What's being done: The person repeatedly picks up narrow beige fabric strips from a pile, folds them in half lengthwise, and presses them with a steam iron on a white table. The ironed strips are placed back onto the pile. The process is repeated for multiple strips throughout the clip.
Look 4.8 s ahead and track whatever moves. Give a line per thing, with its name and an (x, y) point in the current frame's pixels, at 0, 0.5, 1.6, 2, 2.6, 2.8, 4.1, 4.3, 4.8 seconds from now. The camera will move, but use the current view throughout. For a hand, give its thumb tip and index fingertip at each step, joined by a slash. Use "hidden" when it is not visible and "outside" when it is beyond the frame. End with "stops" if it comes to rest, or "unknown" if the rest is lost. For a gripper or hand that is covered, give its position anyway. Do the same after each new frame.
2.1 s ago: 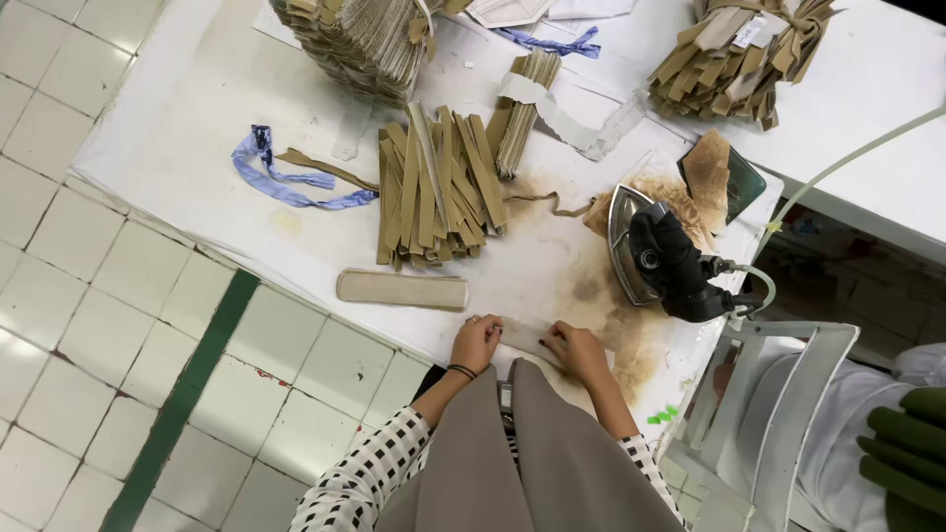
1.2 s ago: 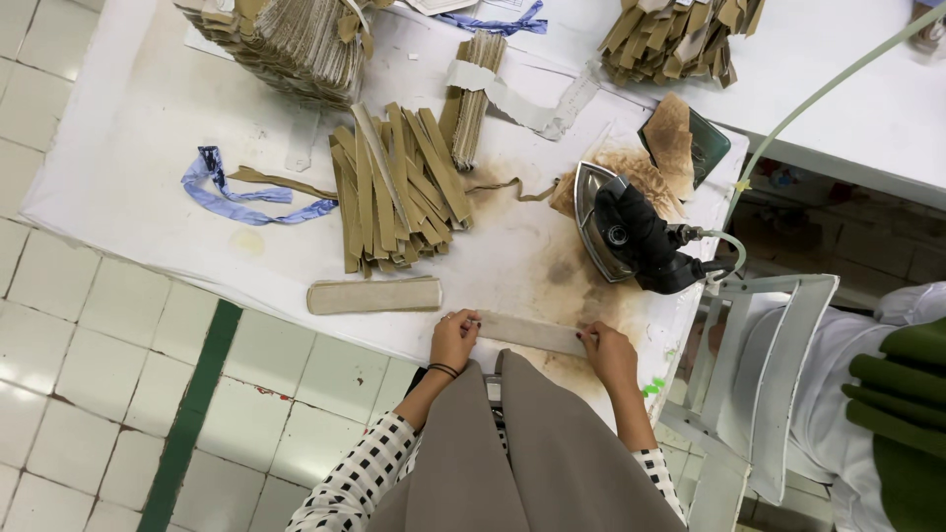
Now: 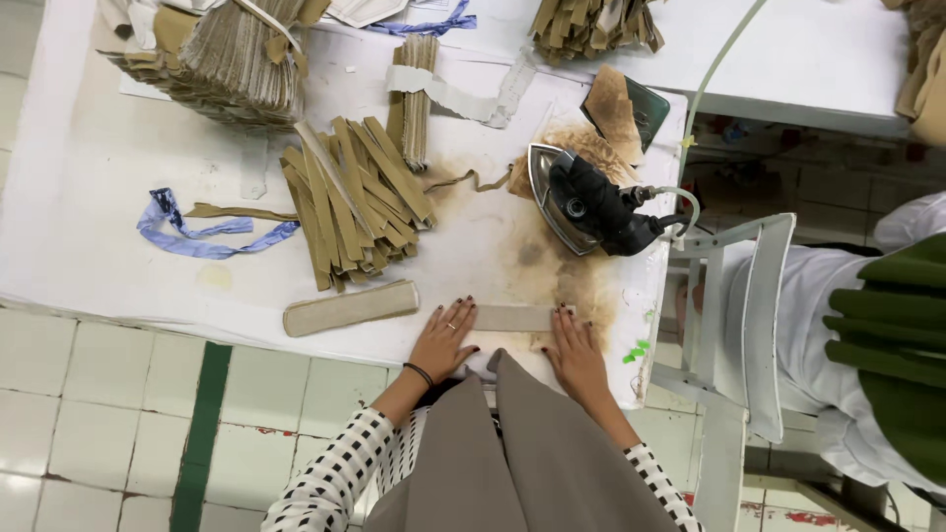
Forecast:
left hand: (480, 346)/(477, 308) (494, 327)/(503, 319) (462, 318)/(457, 319) (460, 315)/(455, 317) (456, 315)/(450, 318) (465, 313)/(460, 310) (513, 338)/(525, 311) (512, 339)/(523, 314) (520, 341)/(532, 311)
right hand: (544, 347)/(552, 314) (528, 345)/(529, 332) (565, 319)/(572, 320) (567, 317)/(576, 318) (568, 314)/(578, 317) (568, 315)/(573, 315) (544, 336)/(545, 316) (572, 231)/(582, 205) (556, 178)/(574, 150)

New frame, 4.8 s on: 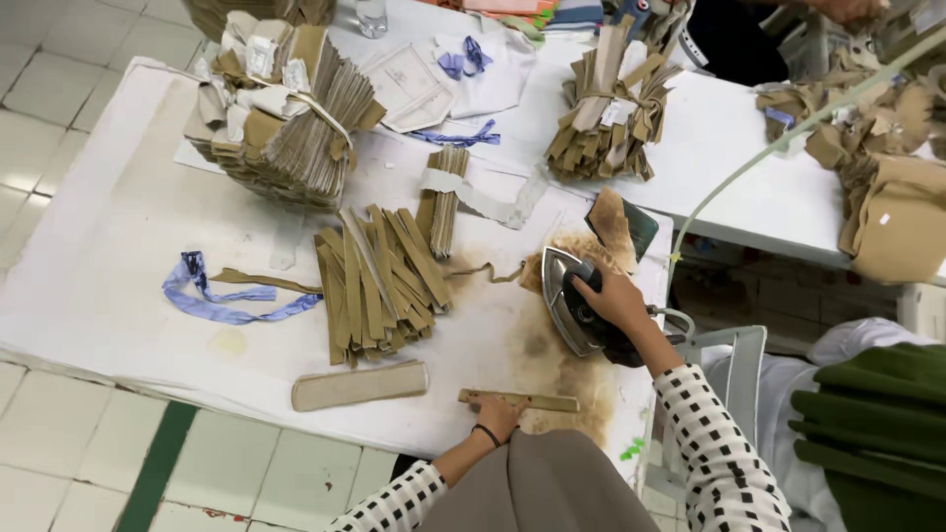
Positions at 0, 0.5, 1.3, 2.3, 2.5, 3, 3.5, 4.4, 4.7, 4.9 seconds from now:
black steam iron: (588, 306) (585, 419) (567, 417) (534, 417) (527, 414) (515, 410) (508, 405) (539, 413) (572, 417) (562, 415)
beige fabric strip: (519, 400) (516, 396) (497, 399) stops
left hand: (518, 426)/(531, 396) (507, 420)/(526, 396) (466, 398)/(468, 397) (449, 372)/(446, 366) (437, 375)/(428, 370) (366, 457)/(359, 460) (358, 464)/(353, 466) (365, 455)/(359, 458) (359, 462)/(354, 463) (359, 462)/(355, 465)
right hand: (573, 281)/(588, 257) (566, 393)/(592, 388) (540, 411)/(565, 398) (510, 433)/(522, 410) (502, 429)/(516, 403) (491, 432)/(501, 407) (484, 417)/(499, 388) (519, 437)/(529, 408) (560, 445)/(568, 416) (544, 440)/(555, 411)

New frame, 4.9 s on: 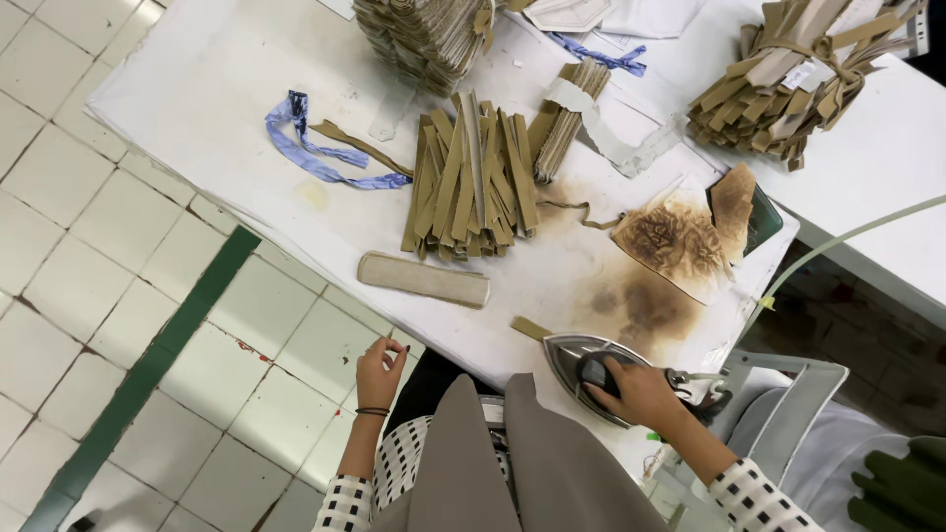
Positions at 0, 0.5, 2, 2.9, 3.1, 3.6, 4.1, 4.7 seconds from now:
black steam iron: (608, 378) (586, 356) (694, 252) stops
beige fabric strip: (551, 340) (551, 340) (541, 337) (561, 315) (599, 299) (613, 306) (608, 302) (591, 328)
beige fabric strip: hidden hidden hidden (523, 324) (481, 290) (429, 266) stops
left hand: (404, 352)/(400, 353) (485, 294)/(484, 291) (508, 330)/(510, 323) (509, 330)/(512, 327) (437, 301)/(438, 293) (366, 258)/(364, 239) (567, 312)/(587, 298) (561, 313)/(568, 311)
right hand: (591, 394)/(609, 372) (572, 363)/(590, 346) (519, 320)/(521, 319) (573, 308)/(573, 304) (654, 308)/(652, 303) (658, 357)/(679, 354) (619, 310)/(615, 304) (593, 342)/(602, 328)

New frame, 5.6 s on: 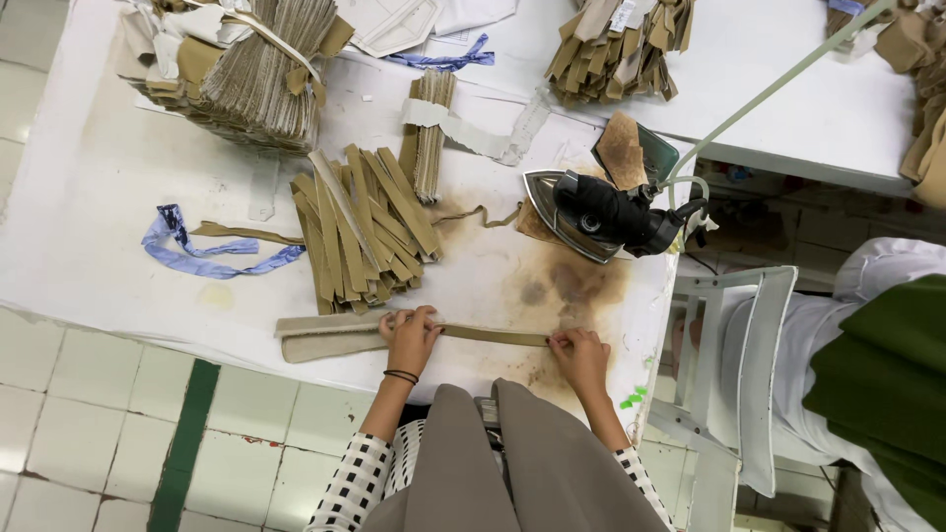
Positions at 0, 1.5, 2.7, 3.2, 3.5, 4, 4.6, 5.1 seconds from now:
black steam iron: (593, 213) (593, 213) (592, 212) (599, 225) (564, 320) (513, 348) (569, 336) (614, 222)
beige fabric strip: (495, 335) (496, 334) (499, 330) (504, 335) (493, 329) (490, 329) (485, 329) (520, 333)
left hand: (436, 330)/(434, 316) (448, 338)/(449, 331) (457, 350)/(459, 329) (445, 339)/(450, 332) (433, 334)/(447, 332) (420, 314)/(430, 310) (417, 343)/(422, 336) (514, 341)/(514, 330)
right hand: (550, 343)/(555, 343) (547, 347)/(538, 340) (566, 232)/(584, 191) (562, 218)/(583, 200) (536, 335)/(548, 307) (473, 370)/(486, 342) (526, 349)/(553, 328) (570, 206)/(604, 192)

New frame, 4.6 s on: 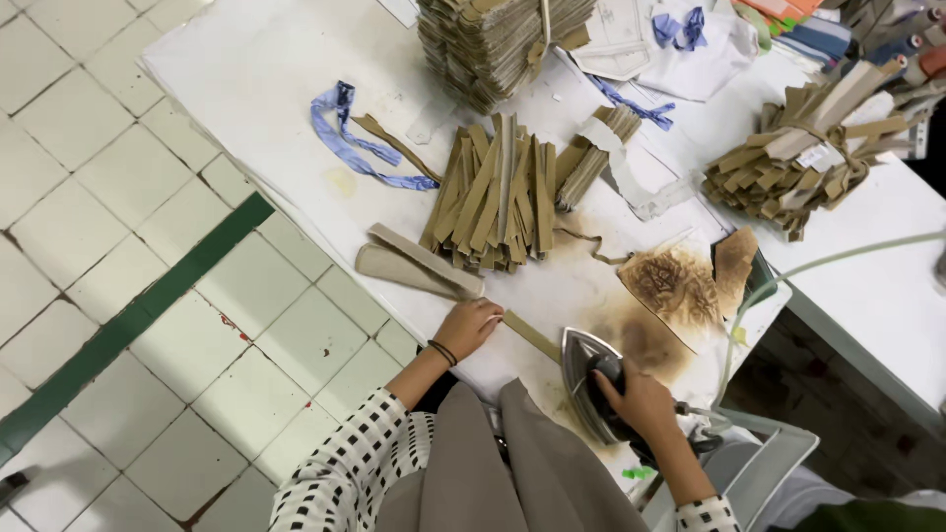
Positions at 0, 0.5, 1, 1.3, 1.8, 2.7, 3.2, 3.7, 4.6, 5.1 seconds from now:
black steam iron: (609, 389) (697, 315) (698, 306) (704, 313) (704, 313) (704, 313) (704, 313) (704, 313) (698, 308) (653, 347)
beige fabric strip: (541, 341) (551, 362) (541, 208) (493, 183) stops
beige fabric strip: (426, 259) (426, 259) (426, 259) (426, 259) (521, 336) (536, 355) (533, 354) (541, 357) stops
left hand: (497, 319)/(503, 316) (555, 366)/(560, 356) (528, 222)/(530, 213) (445, 222)/(444, 207) (496, 332)/(497, 334) (503, 330)/(493, 328) (496, 325)/(490, 328) (511, 335)/(513, 332) (514, 369)/(528, 346) (501, 346)/(510, 338)
right hand: (592, 377)/(618, 373) (692, 280)/(719, 285) (690, 271)/(731, 258) (499, 295)/(506, 278) (551, 352)/(549, 351) (589, 379)/(596, 385) (590, 381)/(598, 387) (590, 380)/(589, 378) (705, 290)/(723, 283) (656, 352)/(674, 331)

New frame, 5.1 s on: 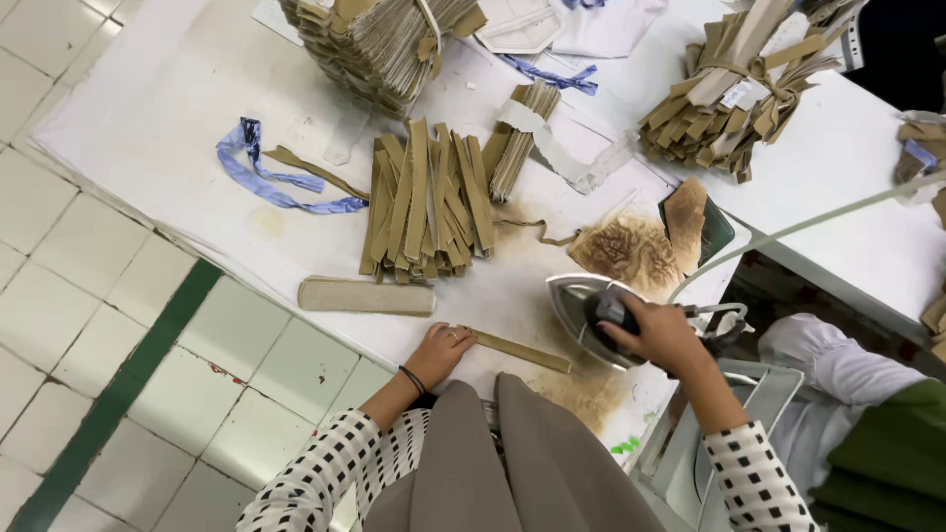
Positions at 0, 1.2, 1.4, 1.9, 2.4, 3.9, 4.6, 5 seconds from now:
black steam iron: (610, 321) (590, 370) (647, 327) (649, 261) (658, 267) stops
beige fabric strip: (513, 349) (504, 345) (519, 349) (520, 351) (405, 192) stops
left hand: (465, 349)/(473, 339) (453, 329)/(463, 318) (500, 342)/(503, 337) (512, 353)/(516, 350) (378, 214)/(359, 187) (400, 307)/(398, 305) stops
right hand: (606, 330)/(622, 304) (573, 362)/(598, 346) (634, 306)/(664, 301) (635, 228)/(659, 222) (583, 252)/(600, 242) (415, 301)/(406, 298) (419, 310)/(415, 302) (419, 300)/(414, 290)

